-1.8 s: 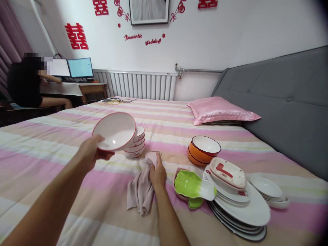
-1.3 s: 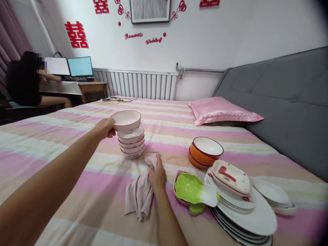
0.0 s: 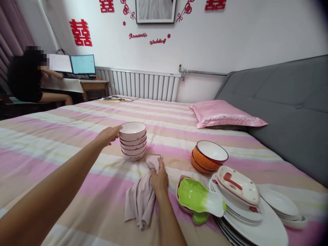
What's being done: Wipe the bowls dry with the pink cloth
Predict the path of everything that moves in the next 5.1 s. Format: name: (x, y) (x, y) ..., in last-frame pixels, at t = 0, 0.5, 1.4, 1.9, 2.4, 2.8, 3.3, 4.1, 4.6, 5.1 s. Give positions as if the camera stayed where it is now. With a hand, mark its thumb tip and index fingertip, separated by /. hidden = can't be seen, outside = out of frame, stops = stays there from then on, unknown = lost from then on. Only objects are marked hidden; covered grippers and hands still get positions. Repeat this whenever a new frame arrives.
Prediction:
left hand: (122, 127)/(118, 134) (115, 137)/(117, 136) (126, 147)/(120, 137) (126, 144)/(121, 135) (129, 144)/(122, 134) (129, 144)/(122, 134) (130, 144)/(122, 135) (127, 143)/(120, 135) stops
right hand: (155, 169)/(159, 158) (152, 165)/(159, 157) (147, 128)/(142, 128) (147, 131)/(141, 131) (146, 130)/(142, 129) (138, 130)/(139, 128) (143, 129)/(140, 129) (146, 128)/(143, 127) (143, 129)/(140, 126) (135, 132)/(136, 126)

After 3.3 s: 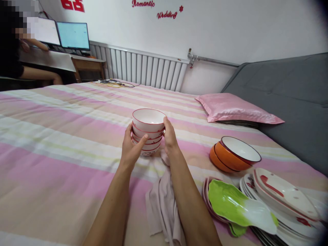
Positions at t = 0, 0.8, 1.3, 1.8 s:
right hand: (166, 116)/(159, 116) (169, 115)/(162, 114) (167, 116)/(160, 113) (159, 119)/(157, 111)

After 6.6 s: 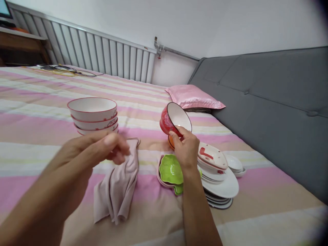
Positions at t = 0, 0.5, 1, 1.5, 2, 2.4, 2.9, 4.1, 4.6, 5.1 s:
pink cloth: (118, 184) (118, 184) (118, 184) (138, 156) (122, 172) (118, 171) (142, 150) (141, 152) (136, 158) (142, 164)
red floral bowl with white interior: (176, 120) (133, 135) (98, 125) (90, 124) (52, 118) (74, 122) (72, 122) hidden hidden (133, 133)
right hand: (173, 132)/(170, 126) (134, 155)/(120, 151) (134, 158)/(139, 148) (147, 141)/(138, 134) (136, 162)/(130, 161) (136, 186)/(133, 187) (157, 131)/(156, 135) (138, 141)/(147, 138) (127, 146)/(131, 139) (135, 145)/(136, 142)

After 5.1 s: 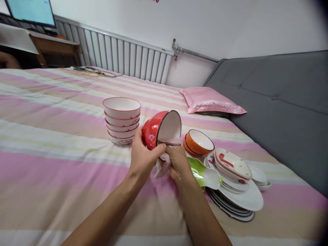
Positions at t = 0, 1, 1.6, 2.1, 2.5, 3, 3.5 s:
pink cloth: (163, 161) (173, 148) (176, 144) (177, 148) (174, 149) (168, 154) (177, 148)
red floral bowl with white interior: (162, 131) (168, 145) (171, 132) (176, 139) (173, 144) (165, 152) (170, 145)
left hand: (163, 144)/(154, 125) (167, 150)/(164, 130) (178, 152)/(161, 120) (171, 153)/(165, 122) (166, 153)/(170, 128) (156, 155)/(160, 147) (164, 140)/(159, 124)
right hand: (160, 142)/(160, 139) (169, 138)/(171, 133) (166, 141)/(168, 135) (170, 138)/(175, 133) (171, 137)/(175, 133) (167, 143)/(167, 137) (167, 140)/(170, 135)

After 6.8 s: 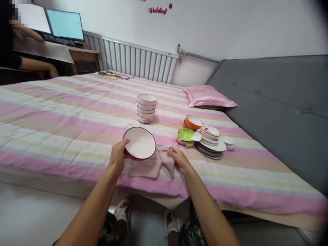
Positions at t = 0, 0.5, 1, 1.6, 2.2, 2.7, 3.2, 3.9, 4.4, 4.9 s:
pink cloth: (153, 165) (155, 165) (177, 158) (171, 157) (166, 154) (166, 152) (161, 157) (160, 157) (159, 156) (157, 158)
red floral bowl with white interior: (139, 144) (149, 146) (156, 147) (159, 146) (162, 143) (162, 143) (162, 143) (163, 142) (162, 142) (166, 142)
right hand: (167, 149)/(167, 149) (168, 156)/(167, 156) (204, 147)/(204, 148) (171, 149)/(169, 146) (159, 167)/(154, 154) (161, 162)/(154, 152) (164, 158)/(158, 156) (158, 159)/(153, 150) (158, 161)/(153, 157) (160, 159)/(156, 158)

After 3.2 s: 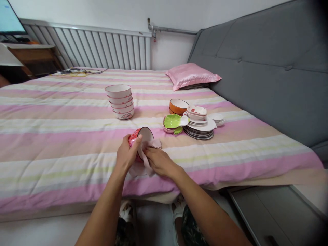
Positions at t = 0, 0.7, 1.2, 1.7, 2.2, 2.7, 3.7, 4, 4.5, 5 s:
left hand: (139, 135)/(132, 134) (139, 134)/(133, 135) (139, 135)/(133, 135) (133, 133)/(138, 139) (136, 135)/(141, 139) (136, 136)/(141, 138) stops
right hand: (147, 158)/(140, 156) (138, 163)/(129, 154) (140, 163)/(134, 160) (143, 161)/(138, 160) (141, 151)/(139, 151) (139, 157)/(138, 155) (137, 155)/(137, 149) (139, 157)/(137, 153) (139, 156)/(138, 152) (138, 154)/(137, 147)

